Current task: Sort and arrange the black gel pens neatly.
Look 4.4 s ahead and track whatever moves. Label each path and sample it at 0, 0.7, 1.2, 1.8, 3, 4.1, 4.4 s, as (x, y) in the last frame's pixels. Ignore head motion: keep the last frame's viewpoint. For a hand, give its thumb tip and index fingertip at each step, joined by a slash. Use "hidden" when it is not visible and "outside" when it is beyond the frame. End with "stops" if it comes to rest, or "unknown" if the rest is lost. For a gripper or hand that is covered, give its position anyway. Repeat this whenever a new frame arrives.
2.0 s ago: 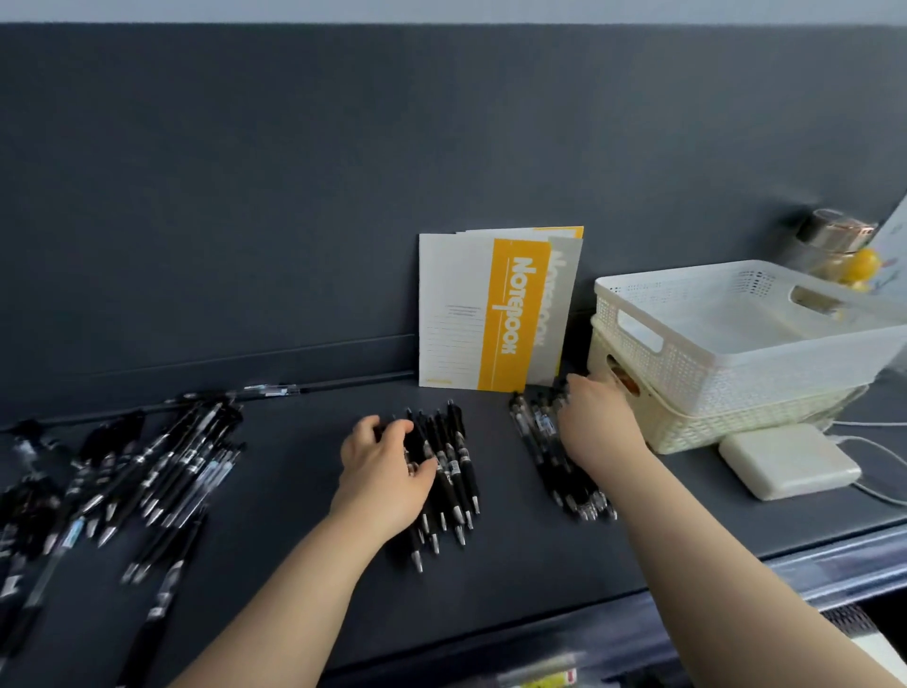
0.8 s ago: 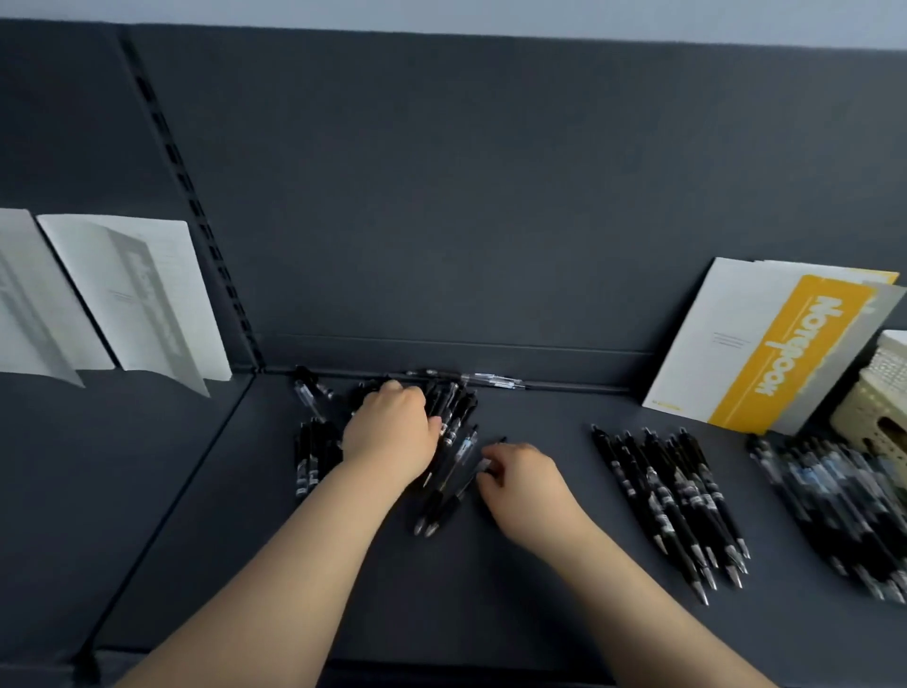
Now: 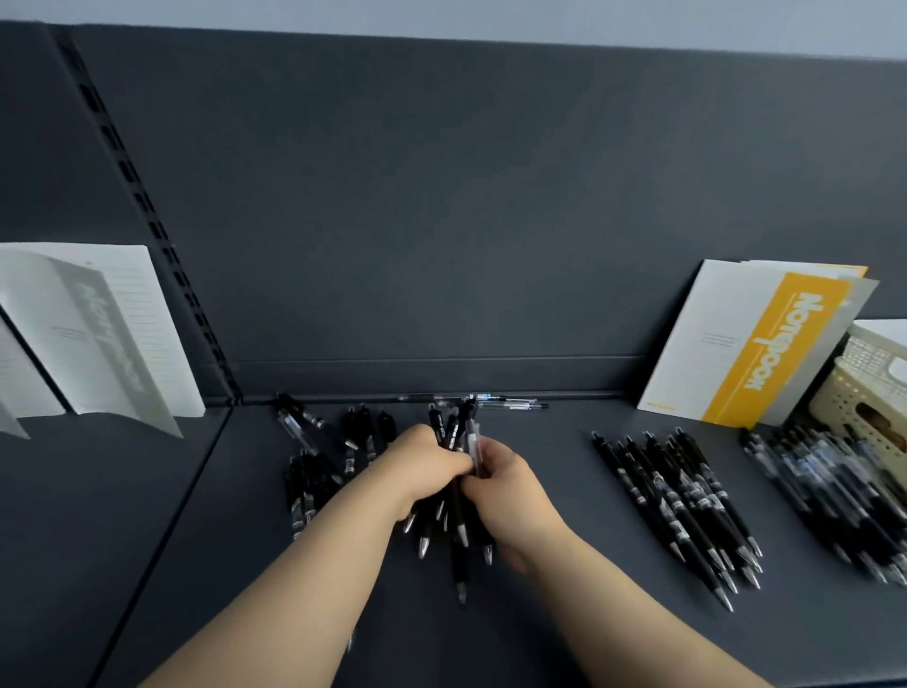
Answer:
bunch of black gel pens: (451, 475) (373, 479) (476, 458) (669, 470) (681, 490) (600, 497) (589, 503)
clear-barrel gel pen: (457, 514) (449, 518) (610, 486) (880, 460) hidden hidden hidden
left hand: (469, 461)/(460, 465) (409, 473)/(402, 466) (520, 449)/(518, 443) (738, 469)/(710, 457) (759, 475)/(762, 463) (645, 452)/(647, 453) (629, 466)/(628, 473)
right hand: (473, 490)/(443, 458) (445, 524)/(459, 495) (598, 481)/(605, 498) (857, 454)/(900, 486) (735, 502)/(723, 455) (717, 441)/(722, 467) (688, 476)/(701, 478)

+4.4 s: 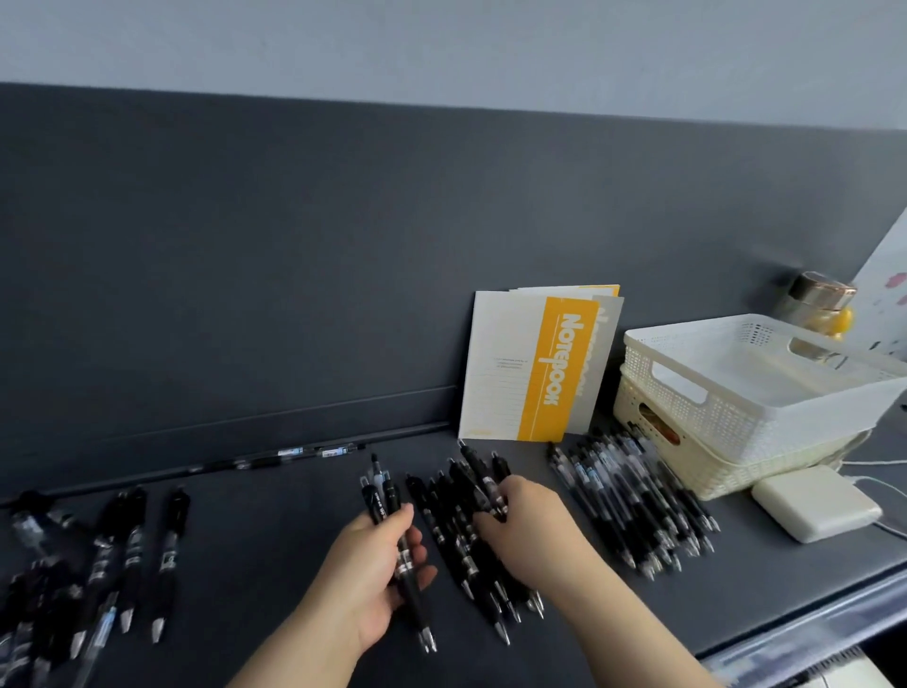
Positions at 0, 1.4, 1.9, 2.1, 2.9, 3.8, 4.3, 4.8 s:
bunch of black gel pens: (398, 550) (460, 509) hidden hidden hidden hidden hidden hidden
clear-barrel gel pen: hidden (412, 522) (419, 523) (473, 489) hidden hidden hidden hidden
clear gel pen with blue label: (305, 455) (305, 455) (305, 455) (305, 455) (305, 455) (318, 453) (298, 552) (259, 593)
clear-barrel gel pen: (248, 461) (248, 461) (248, 461) (248, 461) (248, 461) (244, 462) (247, 497) (239, 522)
pair of gel pens: hidden hidden hidden hidden hidden outside (23, 520) (46, 519)
left hand: (418, 508)/(416, 516) (416, 506)/(439, 498) (426, 509)/(438, 500) (483, 483)/(489, 473) (536, 485)/(540, 459) (54, 549)/(41, 515) (102, 499)/(53, 481) (72, 507)/(48, 514)
right hand: (477, 506)/(494, 505) (459, 520)/(452, 514) (464, 499)/(457, 477) (475, 518)/(467, 484) (577, 468)/(556, 457) (276, 472)/(257, 452) (240, 503)/(259, 483) (205, 535)/(235, 534)

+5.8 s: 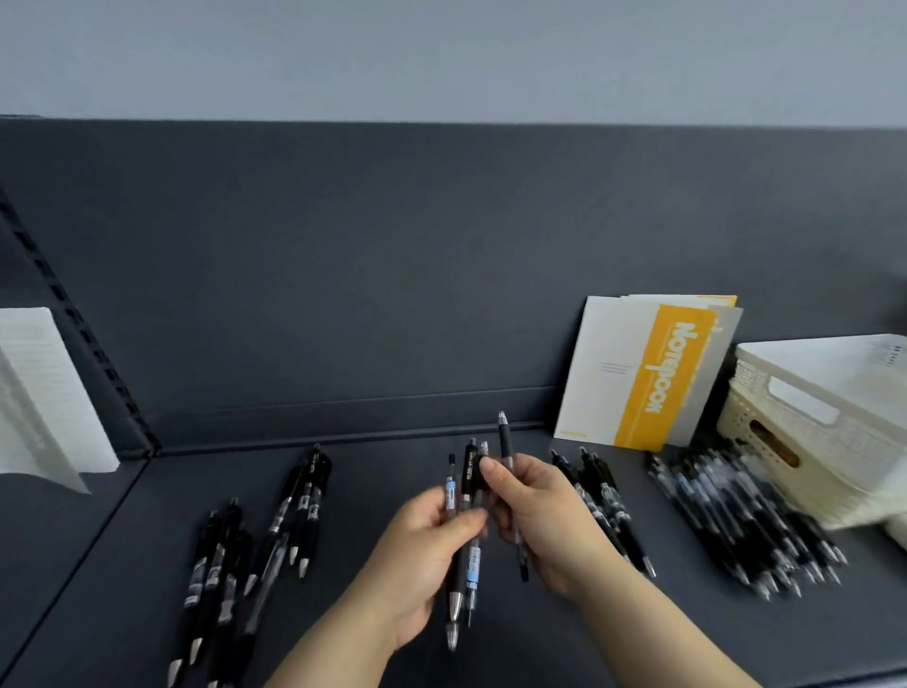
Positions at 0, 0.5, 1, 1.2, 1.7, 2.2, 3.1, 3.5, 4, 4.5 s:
clear gel pen with blue label: (475, 550) (604, 516) (709, 499) (747, 522) hidden hidden hidden hidden hidden hidden
clear-barrel gel pen: (513, 494) (672, 476) (785, 500) (786, 479) hidden hidden hidden hidden hidden hidden
pair of gel pens: (458, 539) (589, 502) (700, 501) (727, 511) (699, 484) (724, 452) hidden hidden hidden hidden
small bunch of gel pens: (220, 596) (220, 596) (220, 596) (220, 596) (220, 596) (220, 596) (220, 596) (220, 596) (223, 598) (269, 506)
few black gel pens: (300, 511) (300, 511) (300, 511) (300, 511) (300, 511) (300, 511) (300, 511) (300, 511) (300, 511) (330, 505)
left hand: (482, 514)/(492, 513) (601, 473)/(609, 479) (706, 469)/(716, 472) (736, 496)/(744, 484) (703, 456)/(707, 459) (711, 425)/(715, 429) (581, 498)/(538, 469) (481, 512)/(478, 486) (278, 576)/(213, 514) (256, 551)/(240, 512)
right hand: (477, 459)/(482, 488) (631, 477)/(631, 477) (720, 489)/(708, 478) (736, 468)/(762, 500) (784, 498)/(740, 461) (736, 514)/(730, 475) (650, 504)/(634, 490) (530, 507)/(508, 501) (313, 508)/(327, 496) (326, 531)/(346, 488)

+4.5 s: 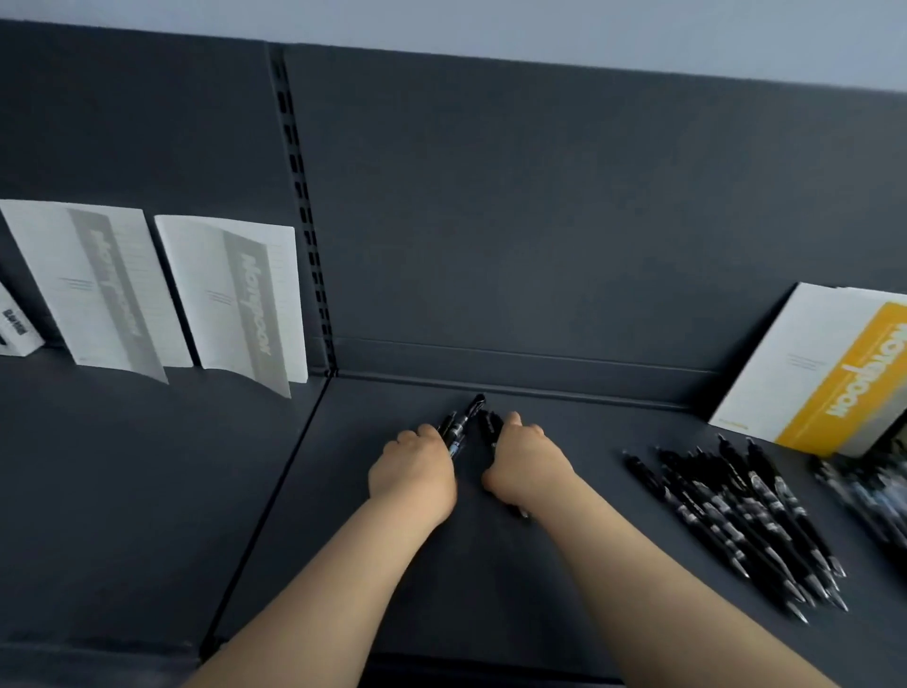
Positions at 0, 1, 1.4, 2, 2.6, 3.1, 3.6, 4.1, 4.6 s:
pile of black gel pens: (744, 518) (744, 518) (744, 518) (744, 518) (744, 518) (744, 518) (744, 518) (757, 524) (724, 514)
small bunch of gel pens: (451, 437) (580, 501) (662, 504) (673, 518) (692, 518) (815, 522) hidden hidden hidden
few black gel pens: (499, 447) (704, 469) (714, 487) hidden hidden hidden hidden hidden hidden
clear-barrel gel pen: hidden (568, 483) (644, 492) (656, 509) (665, 485) outside hidden hidden hidden
left hand: (438, 474)/(420, 438) (592, 478)/(594, 481) (670, 478)/(677, 474) (677, 498)/(694, 477) (701, 467)/(667, 444) (844, 485)/(803, 452) (851, 549)/(817, 508) (720, 494)/(651, 452) (699, 490)/(630, 447)
right hand: (500, 469)/(512, 434) (695, 474)/(715, 477) (727, 477)/(726, 458) (732, 489)/(713, 472) (724, 497)/(707, 477) outside outside (821, 484)/(845, 507) (748, 494)/(735, 484)

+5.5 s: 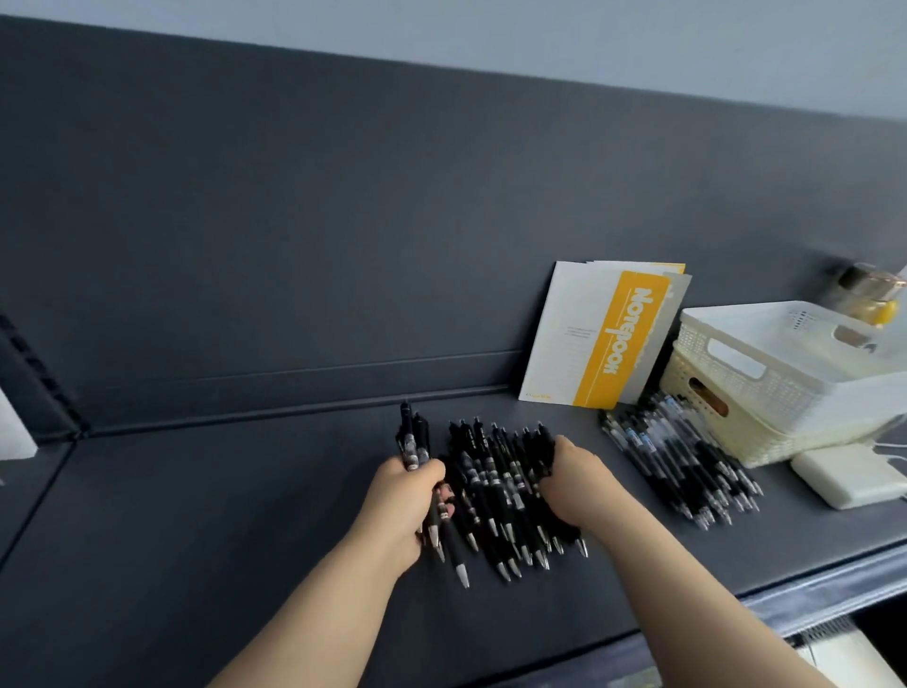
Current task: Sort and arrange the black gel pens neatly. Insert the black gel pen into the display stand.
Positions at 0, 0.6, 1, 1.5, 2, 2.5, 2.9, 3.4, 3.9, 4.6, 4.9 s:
handful of black gel pens: (425, 485) (389, 509) (227, 664) hidden hidden hidden hidden hidden hidden hidden hidden
left hand: (439, 476)/(438, 470) (414, 485)/(421, 469) (238, 614)/(249, 580) unknown
right hand: (550, 478)/(554, 461) (484, 469)/(453, 450) (248, 658)/(222, 561) unknown

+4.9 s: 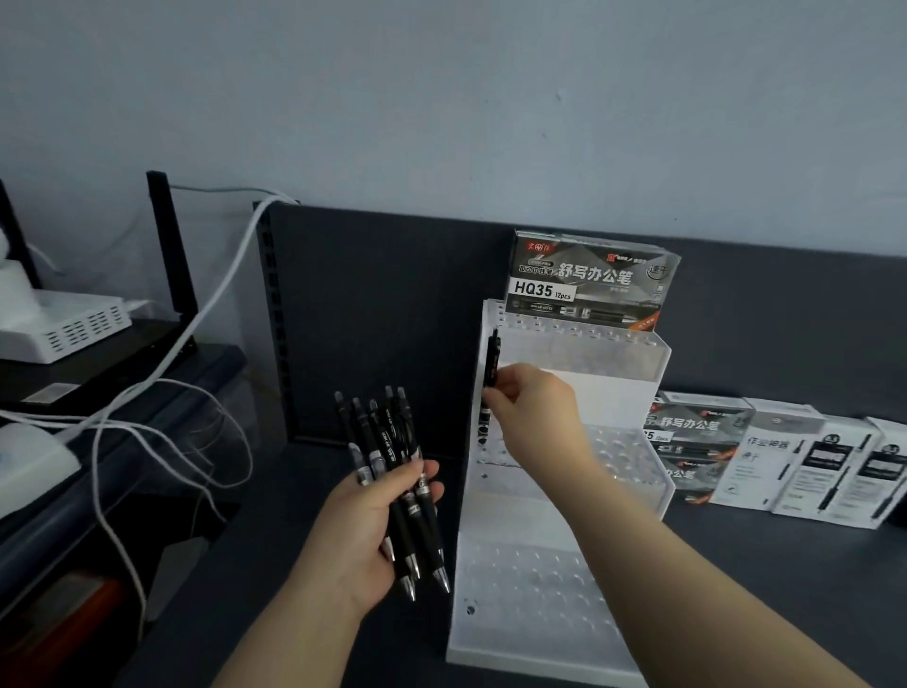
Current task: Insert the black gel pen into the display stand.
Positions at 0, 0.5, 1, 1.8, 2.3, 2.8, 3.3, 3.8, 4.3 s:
handful of black gel pens: (397, 489) (398, 489) (400, 489) (394, 487) (406, 484) (408, 494) (410, 501) (403, 501) (431, 505)
black gel pen: hidden hidden (445, 456) (511, 388) stops
black gel pen: hidden hidden hidden hidden (435, 465) (540, 363) (527, 386) stops
left hand: (427, 465)/(431, 452) (430, 464)/(440, 459) (440, 456)/(453, 454) (431, 466)/(434, 457) (448, 464)/(455, 450) (446, 453)/(444, 460) (433, 463)/(444, 459) (438, 462)/(445, 459) (474, 464)/(489, 460)
right hand: (492, 382)/(487, 382) (488, 390)/(500, 385) (436, 464)/(437, 464) (509, 395)/(506, 399) (423, 474)/(439, 463) (531, 382)/(527, 366) (531, 399)/(523, 400) (530, 404)/(533, 407) (472, 481)/(472, 500)

